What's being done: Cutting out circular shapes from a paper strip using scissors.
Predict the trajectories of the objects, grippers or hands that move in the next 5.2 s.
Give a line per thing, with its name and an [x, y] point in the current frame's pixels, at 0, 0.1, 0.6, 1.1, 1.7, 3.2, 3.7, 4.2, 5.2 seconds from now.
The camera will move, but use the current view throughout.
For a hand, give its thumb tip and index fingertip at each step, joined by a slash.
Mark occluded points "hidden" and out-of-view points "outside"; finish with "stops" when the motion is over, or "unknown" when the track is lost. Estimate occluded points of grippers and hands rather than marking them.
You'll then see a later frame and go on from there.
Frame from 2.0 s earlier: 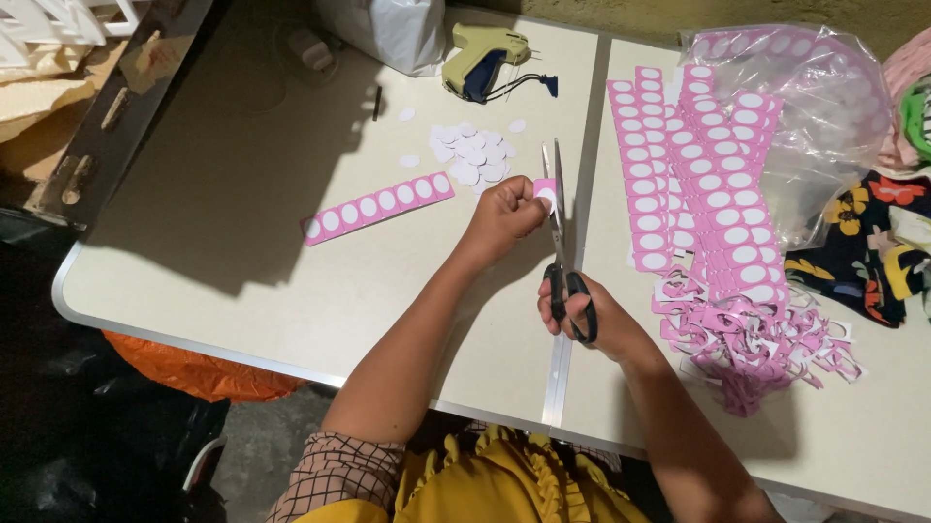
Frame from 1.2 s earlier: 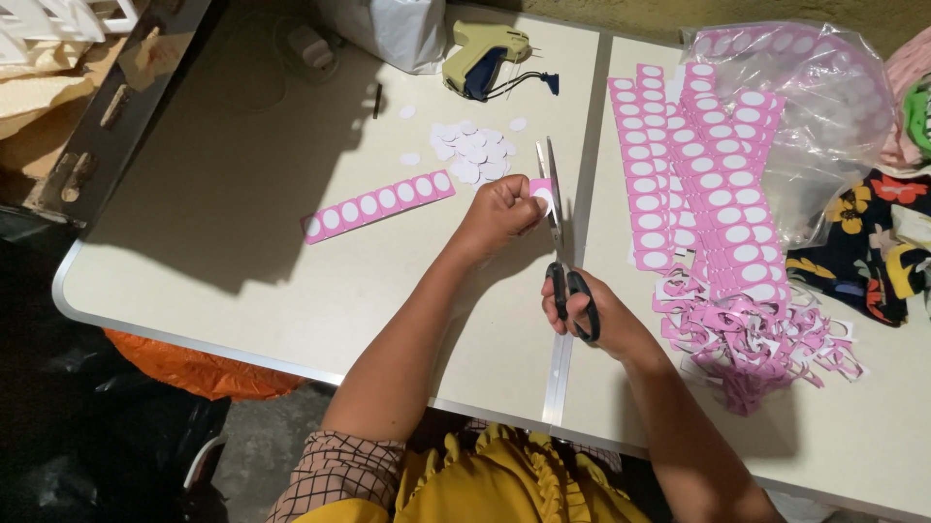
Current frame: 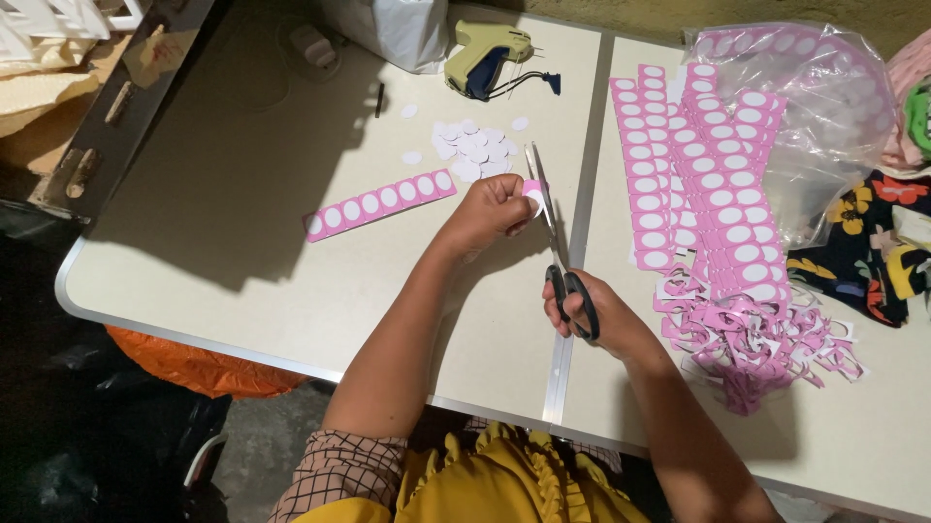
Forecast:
small white paper oval with pink edging: [532, 198] [539, 193] [551, 198] [545, 198] [535, 202] [546, 206] [538, 211] [535, 214] [552, 197]
left hand: [536, 205]/[521, 210] [540, 198]/[531, 206] [555, 205]/[544, 213] [548, 205]/[538, 212] [537, 209]/[524, 213] [553, 216]/[537, 220] [540, 223]/[525, 224] [538, 225]/[523, 227] [561, 199]/[552, 207]
right hand: [571, 296]/[546, 297] [568, 290]/[545, 294] [580, 289]/[539, 287] [574, 292]/[539, 292] [572, 301]/[543, 298] [590, 292]/[542, 290] [595, 302]/[546, 294] [597, 303]/[551, 296] [575, 286]/[547, 281]

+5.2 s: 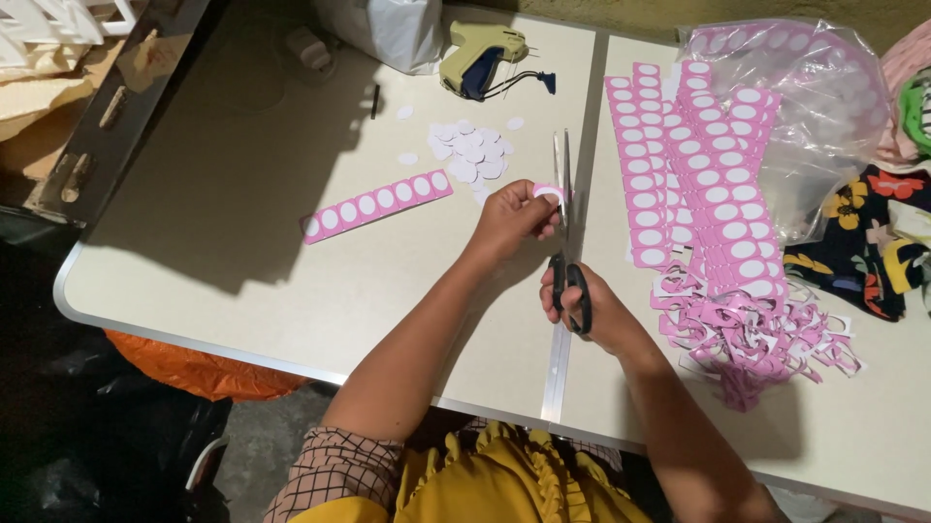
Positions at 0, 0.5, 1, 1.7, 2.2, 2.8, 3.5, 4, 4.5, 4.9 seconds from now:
small white paper oval with pink edging: [548, 198] [543, 202] [543, 201] [536, 199] [527, 203] [530, 196] [537, 203] [535, 206] [530, 207] [527, 208]
left hand: [557, 199]/[548, 207] [547, 208]/[534, 214] [550, 205]/[537, 212] [545, 206]/[531, 212] [534, 212]/[517, 216] [536, 202]/[524, 206] [541, 211]/[527, 216] [538, 214]/[526, 218] [533, 215]/[520, 219] [530, 217]/[516, 219]
right hand: [572, 286]/[545, 281] [594, 302]/[543, 287] [589, 295]/[547, 287] [585, 297]/[545, 291] [582, 303]/[548, 299] [571, 298]/[548, 295] [582, 297]/[543, 295] [589, 302]/[547, 295] [583, 303]/[551, 299] [577, 305]/[554, 300]

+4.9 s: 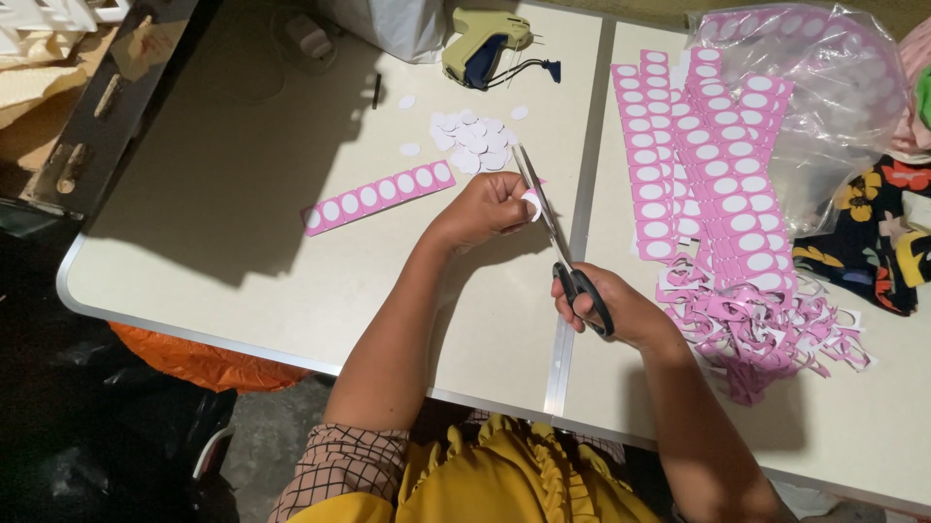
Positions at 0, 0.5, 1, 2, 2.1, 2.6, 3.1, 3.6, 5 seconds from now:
black-handled scissors: [557, 245] [557, 241] [560, 239] [558, 242] [558, 243] [560, 239] [559, 239] [555, 245] [582, 230]
small white paper oval with pink edging: [531, 203] [532, 198] [545, 199] [536, 200] [535, 201] [539, 194] [538, 197] [529, 203] [469, 148]
pink paper ring scrap: [541, 185] [544, 179] [562, 186] [557, 189] [557, 189] [561, 189] [559, 190] [551, 196] [515, 217]
left hand: [534, 212]/[519, 214] [533, 202]/[521, 209] [548, 206]/[537, 211] [541, 209]/[530, 213] [539, 209]/[529, 212] [545, 202]/[536, 206] [544, 208]/[533, 210] [533, 214]/[522, 215] [471, 160]/[467, 144]
right hand: [581, 302]/[558, 297] [575, 296]/[556, 293] [583, 292]/[544, 289] [576, 302]/[552, 293] [576, 302]/[553, 293] [584, 292]/[548, 290] [581, 295]/[552, 290] [580, 301]/[554, 296] [576, 253]/[569, 273]

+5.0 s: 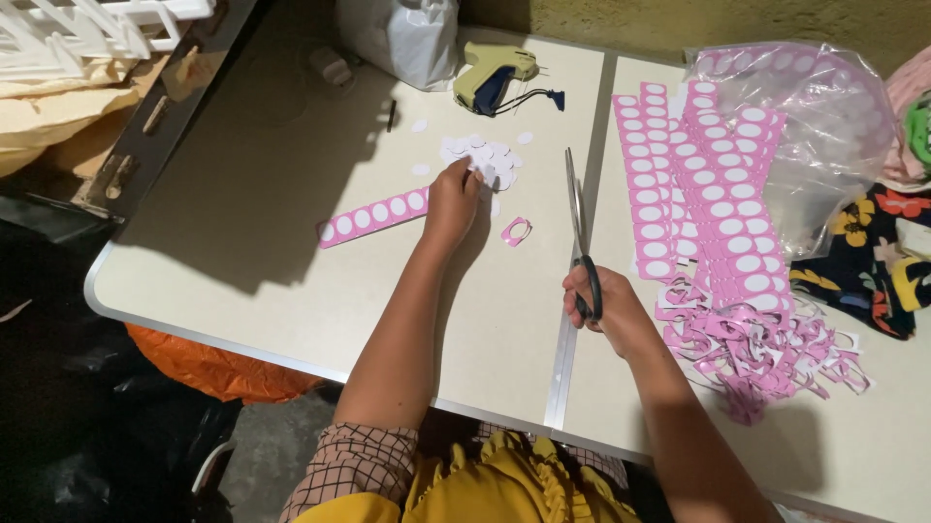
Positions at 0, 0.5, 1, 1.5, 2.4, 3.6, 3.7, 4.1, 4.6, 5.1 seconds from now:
black-handled scissors: [580, 244] [586, 238] [586, 233] [583, 237] [519, 276] stops
pink paper strip with white ovals: [388, 212] [388, 212] [388, 212] [388, 212] [423, 226] [443, 238] [443, 239] [442, 238] [441, 237] [432, 242]
left hand: [476, 177]/[472, 162] [530, 243]/[510, 221] [743, 303]/[744, 259] [526, 205]/[524, 169] [468, 219]/[440, 193] [486, 235]/[463, 208] stops
right hand: [574, 266]/[567, 286] [574, 262]/[572, 278] [577, 240]/[572, 270] [572, 259]/[567, 278] [536, 307]/[524, 327] [541, 305]/[529, 326] [541, 306]/[529, 326] [536, 304]/[531, 325] [527, 304]/[532, 328] [526, 303]/[535, 331]

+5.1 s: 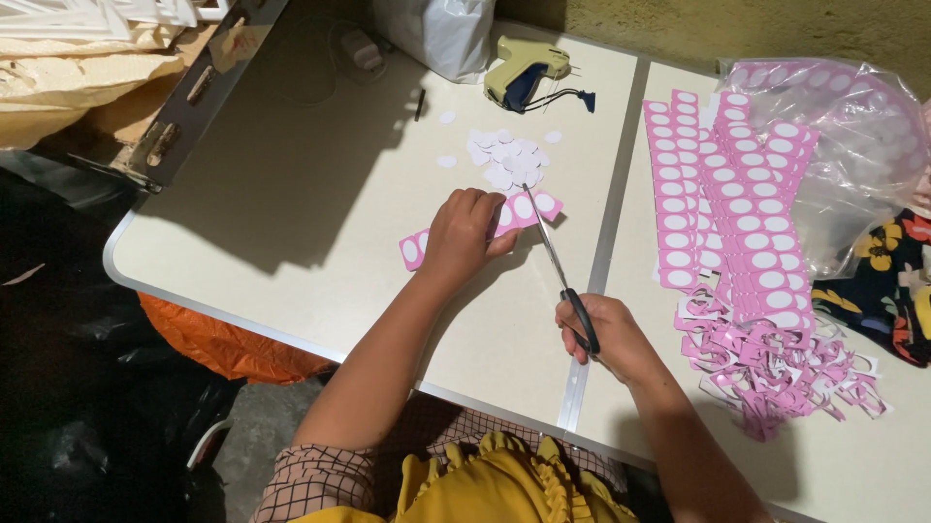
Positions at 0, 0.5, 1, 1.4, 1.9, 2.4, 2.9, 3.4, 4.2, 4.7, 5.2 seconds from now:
black-handled scissors: [560, 270] [606, 247] [603, 248] [599, 247] [602, 249] [598, 250] [600, 250] [584, 257] stops
pink paper strip with white ovals: [468, 231] [414, 204] stops
small pink paper rectangle with white oval: [548, 206] [548, 206] hidden hidden hidden [554, 244] [569, 247] [563, 186] [571, 194] stops
left hand: [524, 226]/[499, 200] [463, 211]/[443, 164] [554, 207]/[553, 189] [552, 214]/[551, 192] [555, 228]/[545, 217] [544, 243]/[529, 219] [566, 259]/[552, 251] [557, 196]/[554, 193] [566, 204]/[561, 208] stops
right hand: [559, 299]/[565, 328] [598, 266]/[584, 290] [592, 263]/[581, 289] [585, 266]/[577, 293] [589, 266]/[580, 294] [587, 270]/[577, 297] [587, 272]/[578, 297] [586, 284]/[557, 297] [593, 296]/[556, 300] stops

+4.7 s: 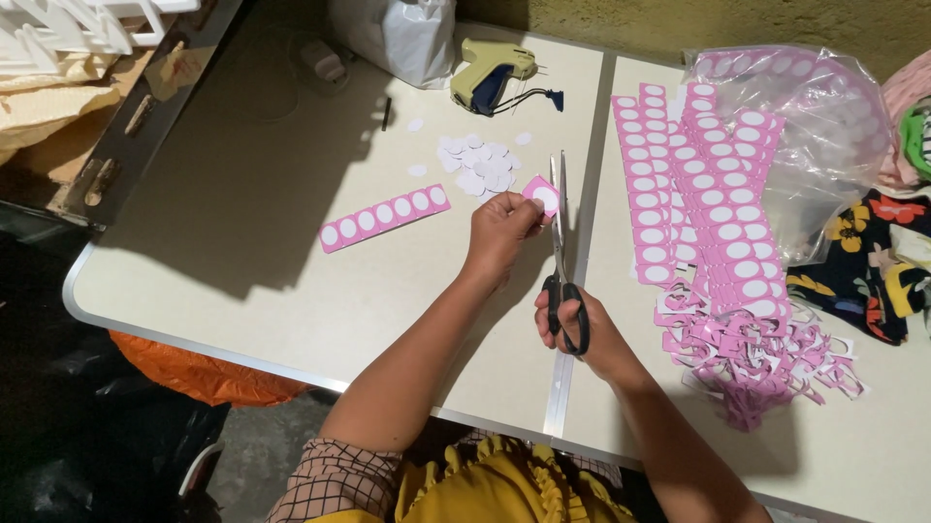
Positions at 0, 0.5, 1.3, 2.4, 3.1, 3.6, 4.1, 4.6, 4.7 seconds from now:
small pink paper rectangle with white oval: [541, 198] [539, 197] [538, 195] [542, 203] [537, 204] [533, 204] [531, 209] [530, 218] [530, 218]
left hand: [538, 206]/[534, 212] [536, 204]/[532, 211] [535, 201]/[530, 207] [542, 210]/[534, 217] [538, 214]/[531, 215] [530, 214]/[521, 216] [525, 215]/[518, 217] [522, 226]/[517, 226] [522, 226]/[516, 225]

